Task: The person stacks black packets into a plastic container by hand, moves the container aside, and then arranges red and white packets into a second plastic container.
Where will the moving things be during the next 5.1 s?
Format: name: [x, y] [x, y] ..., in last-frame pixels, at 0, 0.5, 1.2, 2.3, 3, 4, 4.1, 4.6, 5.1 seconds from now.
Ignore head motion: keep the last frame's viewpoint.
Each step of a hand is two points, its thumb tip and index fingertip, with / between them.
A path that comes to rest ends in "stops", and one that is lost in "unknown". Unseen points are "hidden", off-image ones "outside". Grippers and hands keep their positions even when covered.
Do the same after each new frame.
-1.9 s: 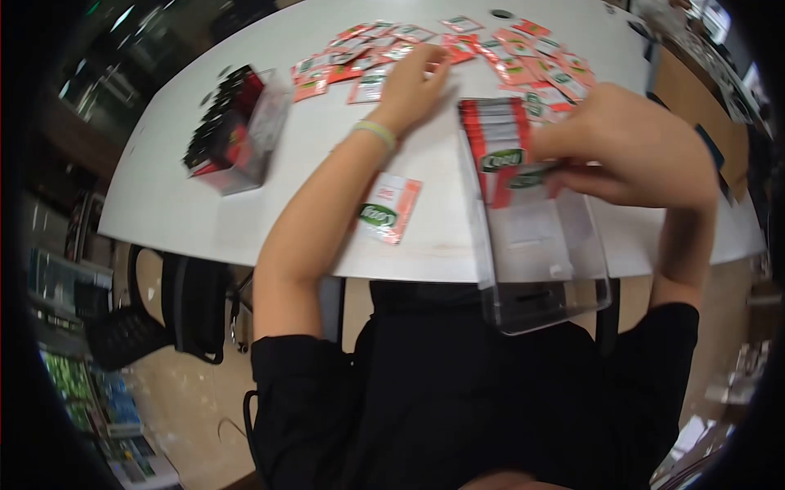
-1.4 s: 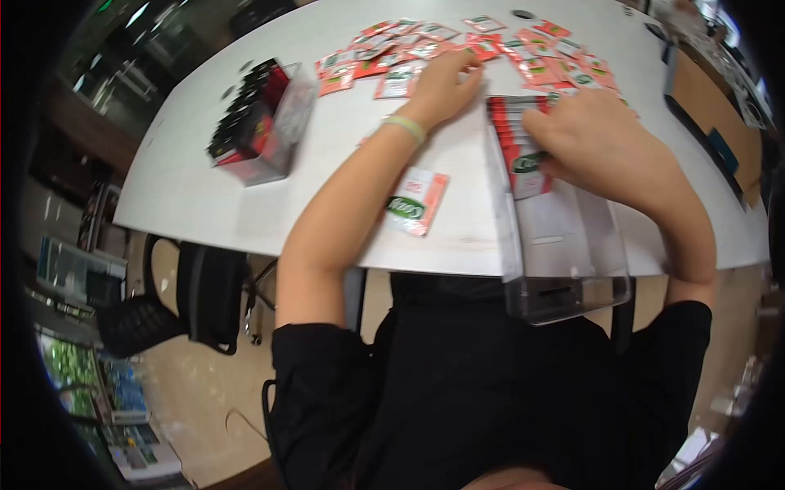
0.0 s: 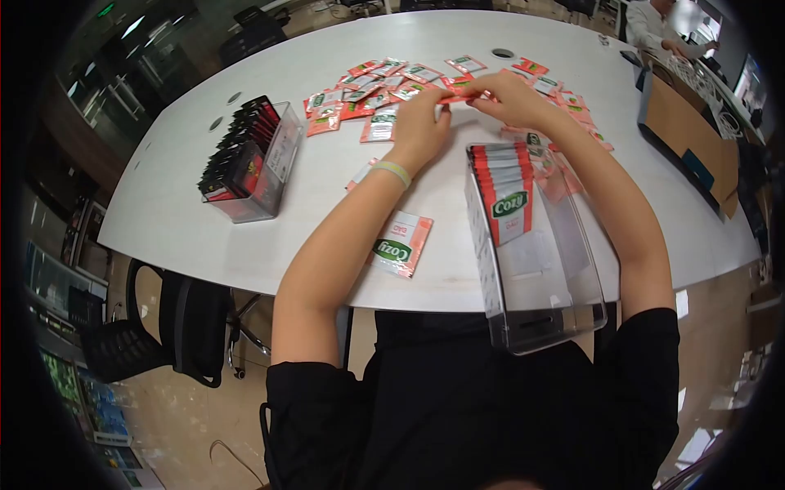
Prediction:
red and white Cozy tea packet: [457, 97] [551, 149] [510, 220] [513, 234] stops
red and white Cozy tea packet: [456, 82] [456, 82] [456, 82] [456, 82] [456, 82] [456, 82] [471, 88] [473, 76] [548, 135]
left hand: [448, 110]/[449, 95] [454, 119]/[447, 99] [458, 125]/[452, 114] [459, 126]/[452, 114] [456, 126]/[449, 115] [475, 95]/[463, 69] [476, 103]/[462, 89] [463, 81]/[460, 77] [497, 125]/[492, 112]
right hand: [475, 106]/[464, 97] [586, 121]/[565, 114] [532, 209]/[527, 190] [530, 203]/[535, 158] [646, 474]/[661, 475] [525, 115]/[521, 91] [537, 116]/[534, 91] [552, 121]/[551, 94] [565, 145]/[559, 129]

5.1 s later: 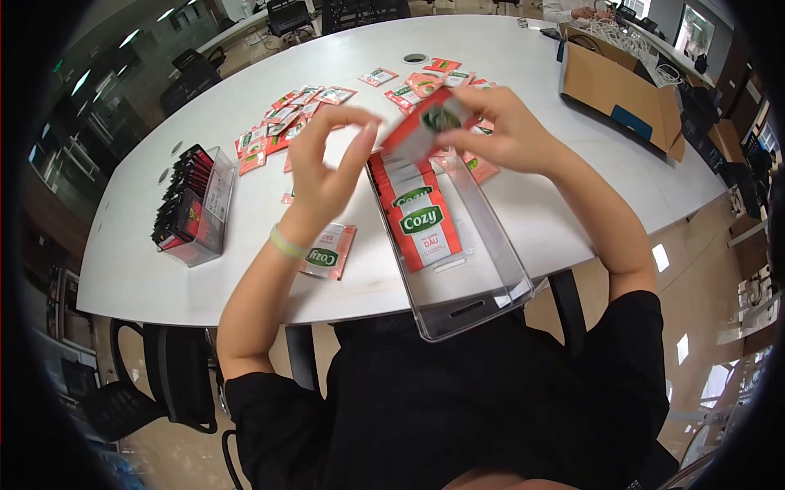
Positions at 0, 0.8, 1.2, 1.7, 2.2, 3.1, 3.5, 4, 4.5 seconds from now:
red and white Cozy tea packet: [428, 126] [430, 240] [433, 248] [428, 247] [419, 224] [428, 234] stops
left hand: [372, 131]/[366, 120] outside outside/[492, 327] [497, 484]/[656, 414] [458, 377]/[645, 362] [342, 333]/[563, 330] [345, 318]/[551, 330] unknown
right hand: [447, 131]/[440, 117] [457, 240]/[451, 222] [454, 252]/[449, 233] [449, 251]/[444, 226] [438, 233]/[437, 208] [432, 205]/[420, 137] [456, 105]/[460, 70] [412, 108]/[419, 100] [432, 77]/[433, 81]

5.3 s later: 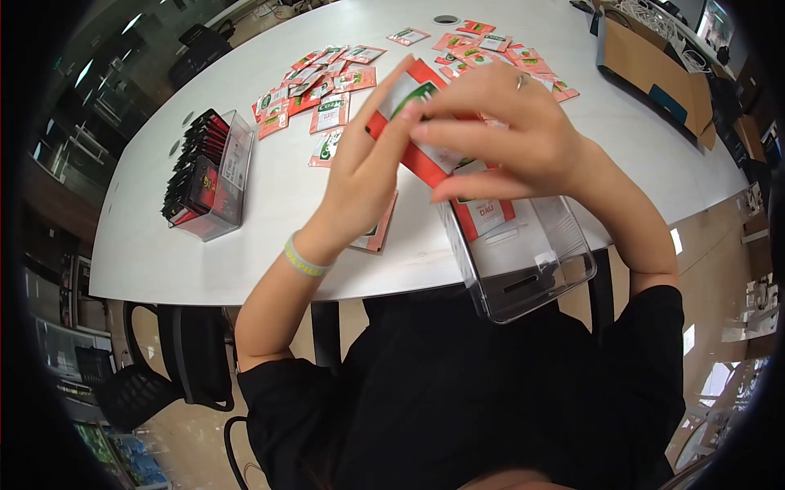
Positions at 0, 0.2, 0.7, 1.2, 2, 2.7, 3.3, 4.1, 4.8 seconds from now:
red and white Cozy tea packet: [417, 120] [449, 136] [484, 214] [477, 206] [455, 192] [474, 204] [474, 204] hidden hidden
red and white Cozy tea packet: [516, 95] [516, 95] [516, 95] [516, 95] [516, 95] [525, 89] [534, 86] [479, 211] [468, 190]
left hand: [408, 106]/[410, 68] [434, 123]/[457, 90] [362, 92]/[402, 85] [373, 98]/[404, 92] [402, 113]/[427, 112] [404, 106]/[429, 114] [411, 107]/[432, 126] stops
right hand: [445, 170]/[429, 127] [464, 153]/[444, 92] [490, 219]/[495, 181] [487, 216]/[477, 168] [471, 189]/[467, 156] [520, 105]/[531, 97] [530, 98]/[542, 79] [497, 213]/[484, 179] [485, 199]/[455, 151]

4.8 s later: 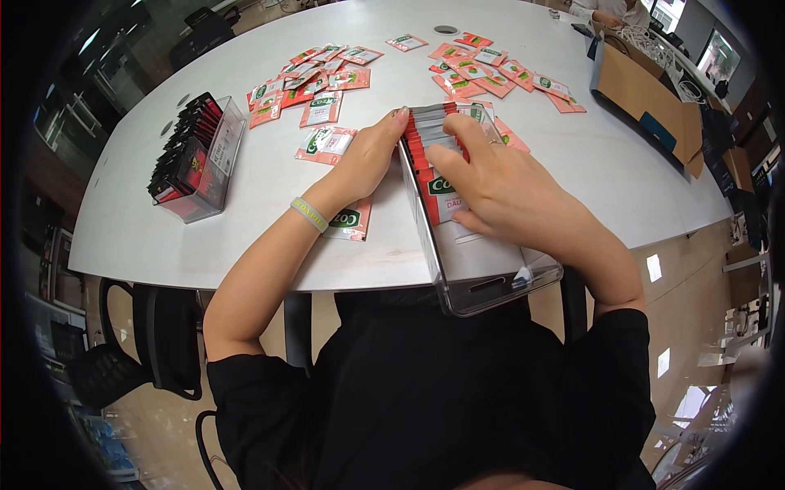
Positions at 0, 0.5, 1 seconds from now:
right hand: [466, 206]/[440, 155] [448, 225]/[410, 139] [504, 79]/[514, 42]

